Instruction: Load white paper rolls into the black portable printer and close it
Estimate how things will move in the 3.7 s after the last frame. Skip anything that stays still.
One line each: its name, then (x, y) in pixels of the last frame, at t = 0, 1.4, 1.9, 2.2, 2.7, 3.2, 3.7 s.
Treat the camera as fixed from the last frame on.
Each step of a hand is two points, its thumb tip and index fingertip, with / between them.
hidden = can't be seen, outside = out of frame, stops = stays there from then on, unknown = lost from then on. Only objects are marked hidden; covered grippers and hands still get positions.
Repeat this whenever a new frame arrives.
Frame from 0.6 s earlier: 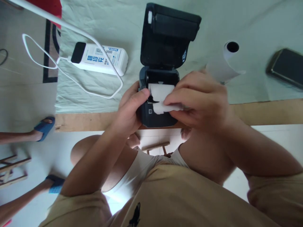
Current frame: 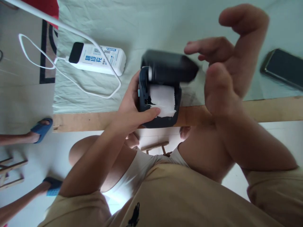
black portable printer: (160, 96) (155, 91) (159, 91) (158, 92) (164, 99) (159, 94) (159, 93)
white paper roll with narrow core: (162, 98) (162, 98) (162, 98) (162, 98) (167, 96) (202, 70) (192, 75)
left hand: (163, 106)/(149, 73) (126, 75)/(143, 85) (132, 73)/(153, 81) (142, 82)/(155, 82) (155, 86)/(161, 92) (143, 84)/(155, 83) (148, 80)/(156, 87)
right hand: (209, 67)/(205, 27) (169, 101)/(165, 74) (181, 93)/(173, 79) (191, 71)/(184, 72) (174, 101)/(159, 79) (188, 80)/(189, 70) (220, 69)/(249, 24)

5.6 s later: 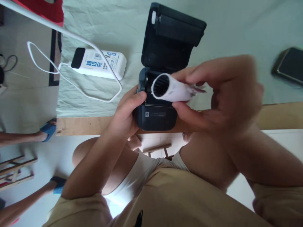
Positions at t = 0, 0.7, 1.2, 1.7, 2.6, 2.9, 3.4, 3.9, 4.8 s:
white paper roll with wide black core: (172, 89) (159, 90) (162, 116) (162, 116) (167, 88) (162, 98) (174, 95) (207, 81) (263, 56)
left hand: (146, 89)/(154, 93) (157, 106)/(147, 77) (160, 115)/(148, 76) (156, 96)/(151, 92) (138, 79)/(156, 86) (140, 85)/(150, 87) (145, 86)/(153, 91) (142, 85)/(150, 90) (142, 85)/(152, 91)
right hand: (173, 102)/(175, 89) (161, 132)/(168, 123) (204, 76)/(203, 87) (165, 104)/(192, 118) (187, 69)/(187, 69) (170, 84)/(166, 82) (178, 98)/(174, 80) unknown

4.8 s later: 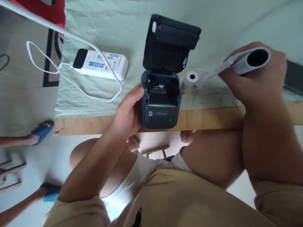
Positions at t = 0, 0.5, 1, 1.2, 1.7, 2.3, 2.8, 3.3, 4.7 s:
white paper roll with narrow core: (191, 81) (191, 81) (191, 81) (191, 81) (192, 81) (164, 88) (161, 100) (163, 103) (163, 103)
white paper roll with wide black core: (250, 61) (248, 49) (223, 62) (217, 61) (222, 61) stops
left hand: (144, 85)/(153, 90) (143, 85)/(152, 90) (143, 85)/(151, 90) (143, 85)/(152, 90) (143, 85)/(152, 89) (154, 92)/(157, 89) (159, 103)/(149, 76) (162, 109)/(148, 77) (132, 78)/(147, 86)
right hand: (211, 74)/(231, 68) (225, 59)/(235, 53) (215, 74)/(221, 49) (206, 83)/(207, 59) (188, 87)/(185, 73) (174, 90)/(168, 91) (162, 117)/(163, 120) unknown

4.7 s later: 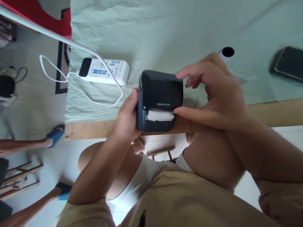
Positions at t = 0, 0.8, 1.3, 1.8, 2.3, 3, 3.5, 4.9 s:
black portable printer: (160, 101) (166, 109) (159, 102) (159, 102) (159, 102) (160, 102) stops
white paper roll with narrow core: (160, 115) (169, 104) (228, 58) (191, 75) (189, 82) stops
white paper roll with wide black core: (226, 56) (226, 56) (226, 56) (226, 56) (226, 56) (226, 56) (226, 69) (216, 83)
left hand: (133, 82)/(148, 89) (159, 95)/(163, 98) (144, 88)/(153, 91) (143, 87)/(155, 92) (146, 91)/(156, 93) (149, 90)/(156, 92) (149, 89)/(158, 91) (149, 89)/(159, 91)
right hand: (173, 108)/(175, 84) (171, 108)/(160, 91) (205, 57)/(205, 54) (180, 86)/(185, 71) (188, 90)/(178, 79) (210, 79)/(226, 41) (205, 81)/(211, 60) (221, 87)/(204, 76)

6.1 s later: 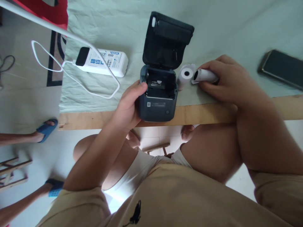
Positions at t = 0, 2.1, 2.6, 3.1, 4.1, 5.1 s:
black portable printer: (158, 93) (158, 94) (155, 94) (153, 95) (154, 99) hidden
white paper roll with wide black core: (205, 76) hidden (185, 60) (156, 77) (157, 93) (165, 76)
left hand: (146, 81)/(154, 84) (146, 77)/(154, 86) (149, 84)/(152, 84) (146, 83)/(150, 85) (144, 88)/(150, 86) unknown

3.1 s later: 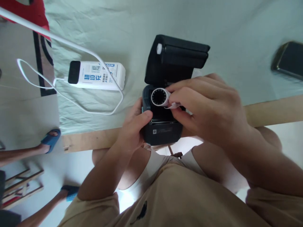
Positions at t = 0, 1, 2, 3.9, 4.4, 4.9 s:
white paper roll with wide black core: (165, 98) (166, 110) (176, 96) (166, 129) stops
right hand: (179, 98)/(176, 109) (173, 108)/(158, 102) (185, 103)/(174, 96) (172, 114)/(202, 124) (176, 126)/(213, 122) (218, 84)/(232, 101)

